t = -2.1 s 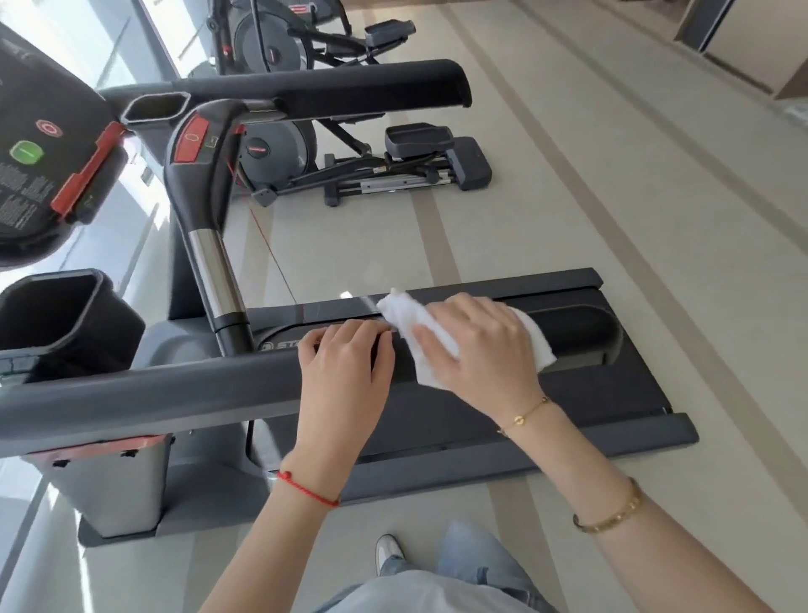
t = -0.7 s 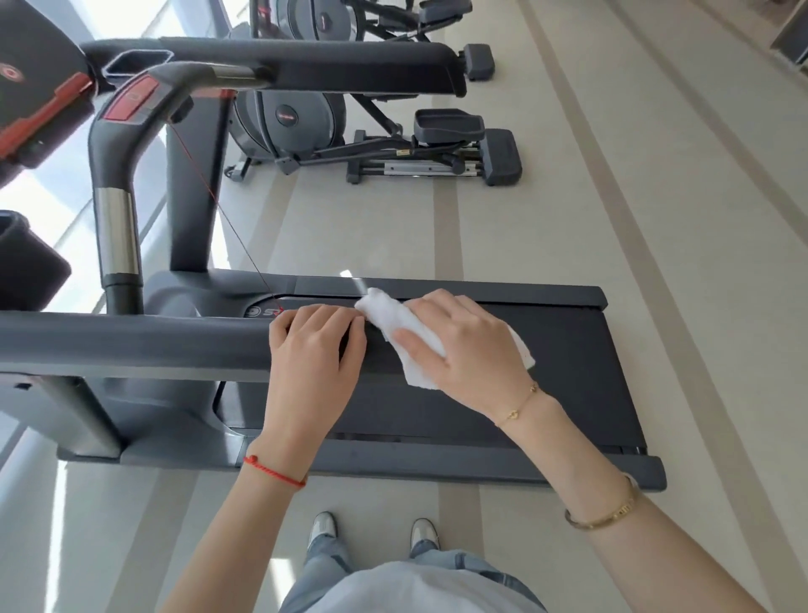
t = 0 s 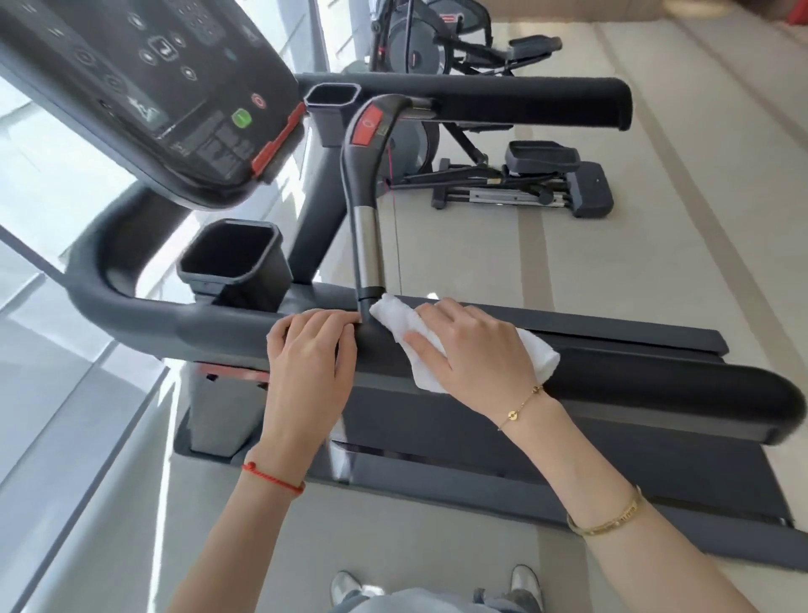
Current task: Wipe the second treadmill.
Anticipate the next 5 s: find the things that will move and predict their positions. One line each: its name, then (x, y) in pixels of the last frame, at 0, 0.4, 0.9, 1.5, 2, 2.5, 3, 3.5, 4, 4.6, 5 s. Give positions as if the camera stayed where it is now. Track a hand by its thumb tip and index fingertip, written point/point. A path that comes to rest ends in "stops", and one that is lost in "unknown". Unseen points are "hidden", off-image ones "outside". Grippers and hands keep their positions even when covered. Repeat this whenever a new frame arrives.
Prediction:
white cleaning cloth: (436, 341) (266, 322) (261, 216) (244, 228) (267, 242) (270, 241) (246, 234) (232, 227) (236, 232) (256, 234) (254, 232)
left hand: (341, 329)/(354, 321) (205, 315)/(223, 308) (178, 268)/(186, 251) (193, 245)/(198, 227) (197, 243)/(201, 213) (198, 247)/(201, 215) (198, 246)/(204, 223) (201, 245)/(207, 233) stops
right hand: (413, 330)/(425, 324) (237, 311)/(261, 301) (241, 211)/(254, 193) (233, 221)/(230, 206) (256, 234)/(273, 207) (258, 234)/(278, 207) (238, 227)/(231, 207) (216, 225)/(220, 213) (227, 227)/(228, 215) (250, 231)/(251, 211) (245, 225)/(254, 211)

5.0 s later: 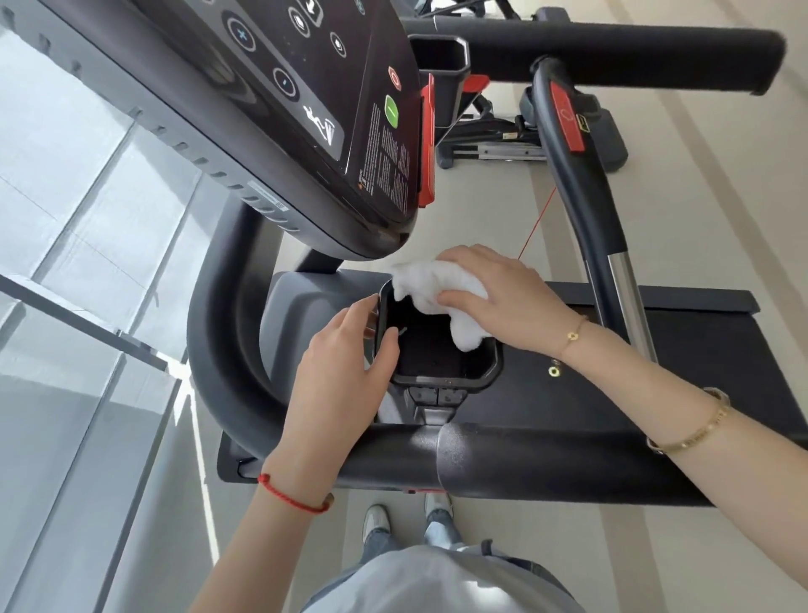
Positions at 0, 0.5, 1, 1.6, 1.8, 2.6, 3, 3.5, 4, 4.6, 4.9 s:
white cleaning cloth: (447, 294) (482, 325) (420, 290) (407, 293) (454, 294) (467, 294) (449, 387) (436, 379) (435, 377) (428, 293) (435, 294)
left hand: (394, 329)/(379, 295) (392, 331)/(383, 296) (394, 328)/(381, 296) (392, 327)/(379, 297) (394, 327)/(385, 286) (395, 331)/(386, 296) (354, 332)/(367, 306) (354, 344)/(371, 318) (356, 347)/(372, 317) (395, 325)/(376, 287) (393, 324)/(383, 299)
right hand: (439, 288)/(434, 262) (467, 316)/(486, 289) (409, 291)/(413, 261) (400, 291)/(398, 266) (450, 294)/(444, 269) (456, 287)/(472, 265) (432, 409)/(433, 364) (408, 389)/(436, 371) (405, 391)/(429, 370) (425, 296)/(428, 265) (427, 287)/(415, 261)

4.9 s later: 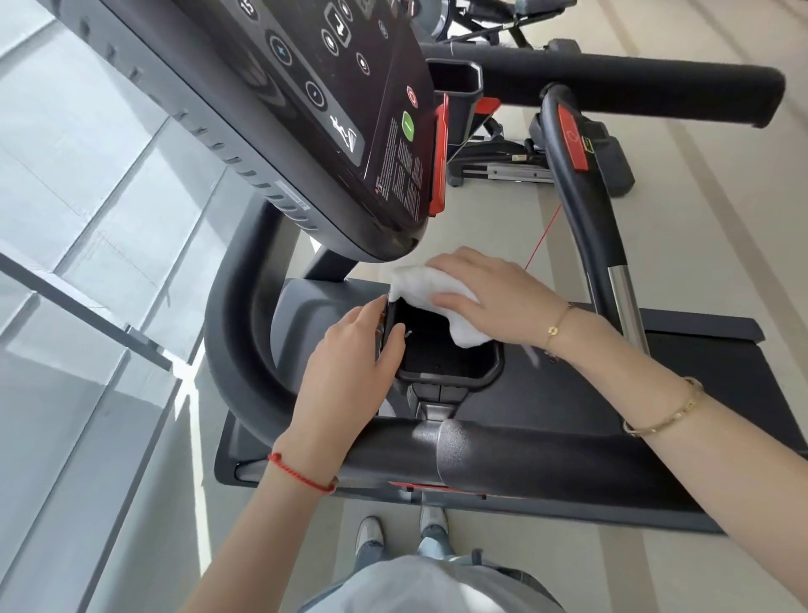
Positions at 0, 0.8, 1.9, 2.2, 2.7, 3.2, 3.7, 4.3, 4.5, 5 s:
white cleaning cloth: (441, 297) (470, 305) (465, 303) (425, 297) (422, 295) (440, 297) (477, 325) (481, 336) (454, 297) (467, 301)
right hand: (433, 290)/(423, 265) (463, 296)/(455, 269) (457, 298)/(466, 275) (419, 296)/(407, 274) (417, 290)/(409, 274) (437, 292)/(434, 274) (470, 315)/(487, 284) (466, 330)/(489, 302) (442, 291)/(443, 273) (449, 294)/(465, 292)

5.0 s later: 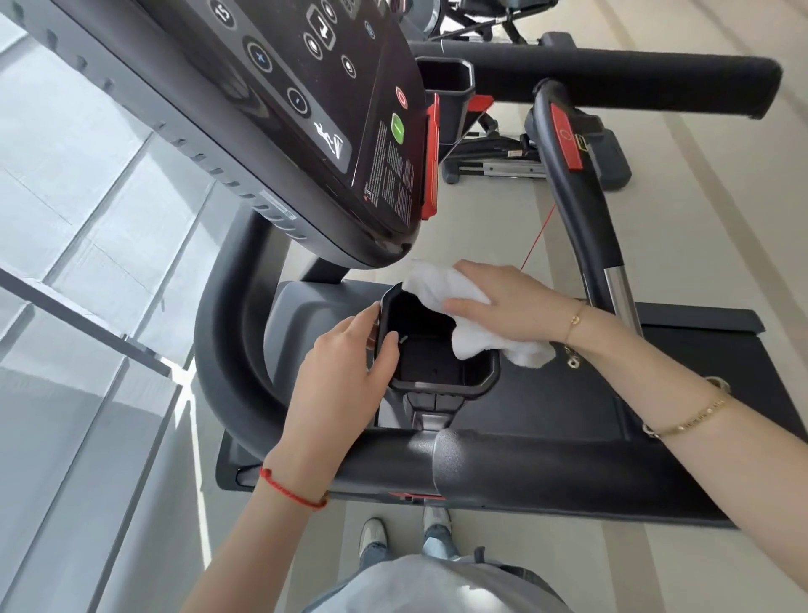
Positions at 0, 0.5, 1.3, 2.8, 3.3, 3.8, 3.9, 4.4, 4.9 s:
white cleaning cloth: (462, 306) (479, 332) (451, 396) (436, 304) (433, 302) (427, 300) (436, 300) (463, 308) (469, 321)
left hand: (394, 329)/(387, 298) (393, 333)/(394, 312) (360, 340)/(384, 332) (396, 323)/(393, 302) (397, 324)/(392, 313) (393, 323)/(389, 319) (396, 323)/(395, 306) (398, 341)/(384, 291) (395, 341)/(381, 292)
right hand: (444, 300)/(460, 297) (462, 315)/(482, 301) (441, 412)/(439, 381) (433, 300)/(420, 268) (427, 298)/(412, 281) (416, 292)/(403, 279) (432, 290)/(422, 271) (457, 295)/(474, 276) (467, 317)/(485, 285)

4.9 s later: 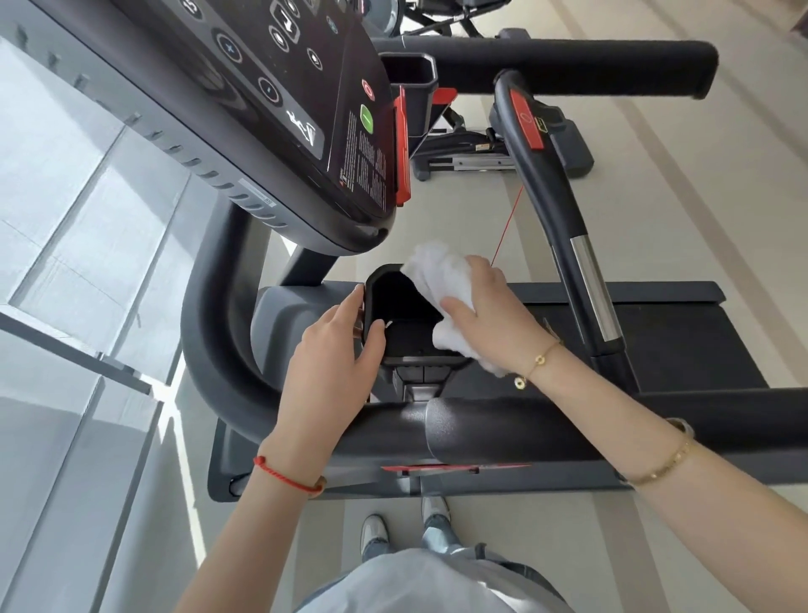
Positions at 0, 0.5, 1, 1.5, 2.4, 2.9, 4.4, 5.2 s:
white cleaning cloth: (449, 298) (406, 284) (404, 284) (402, 285) (470, 324) (427, 366) (396, 302) (431, 282)
left hand: (381, 320)/(364, 276) (377, 319)/(374, 293) (379, 318)/(369, 283) (379, 319)/(373, 289) (379, 316)/(369, 276) (348, 305)/(363, 330) (372, 340)/(354, 322) (386, 330)/(357, 298)
right hand: (447, 294)/(462, 263) (397, 278)/(387, 260) (396, 277)/(381, 263) (394, 274)/(379, 259) (460, 321)/(469, 288) (394, 372)/(416, 364) (386, 302)/(358, 270) (427, 279)/(419, 255)

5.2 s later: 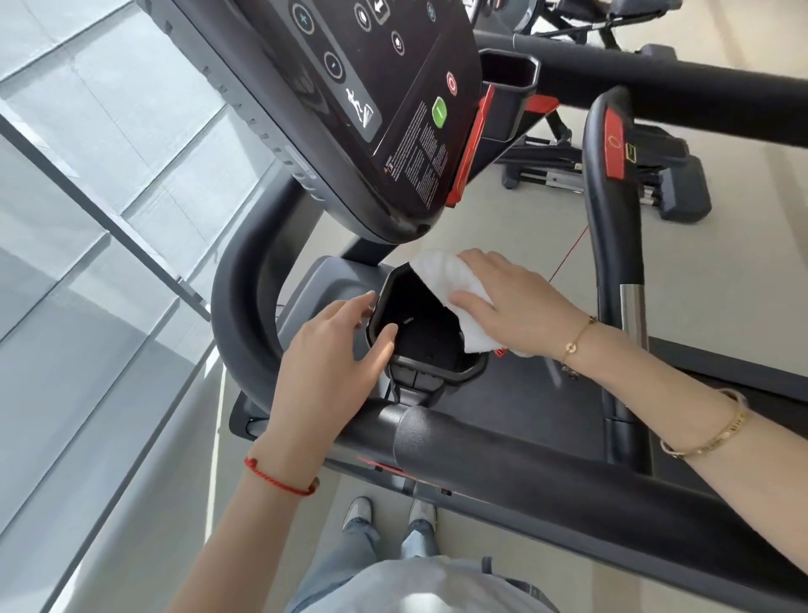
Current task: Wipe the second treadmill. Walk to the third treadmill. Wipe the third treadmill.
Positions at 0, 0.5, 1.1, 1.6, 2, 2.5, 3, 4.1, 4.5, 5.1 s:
white cleaning cloth: (456, 291) (474, 337) (497, 482) outside outside hidden hidden hidden hidden hidden
left hand: (392, 325)/(375, 286) (395, 317)/(388, 274) (402, 379)/(433, 336) outside outside unknown
right hand: (451, 287)/(453, 261) (461, 328)/(497, 306) (488, 477)/(543, 412) outside outside unknown

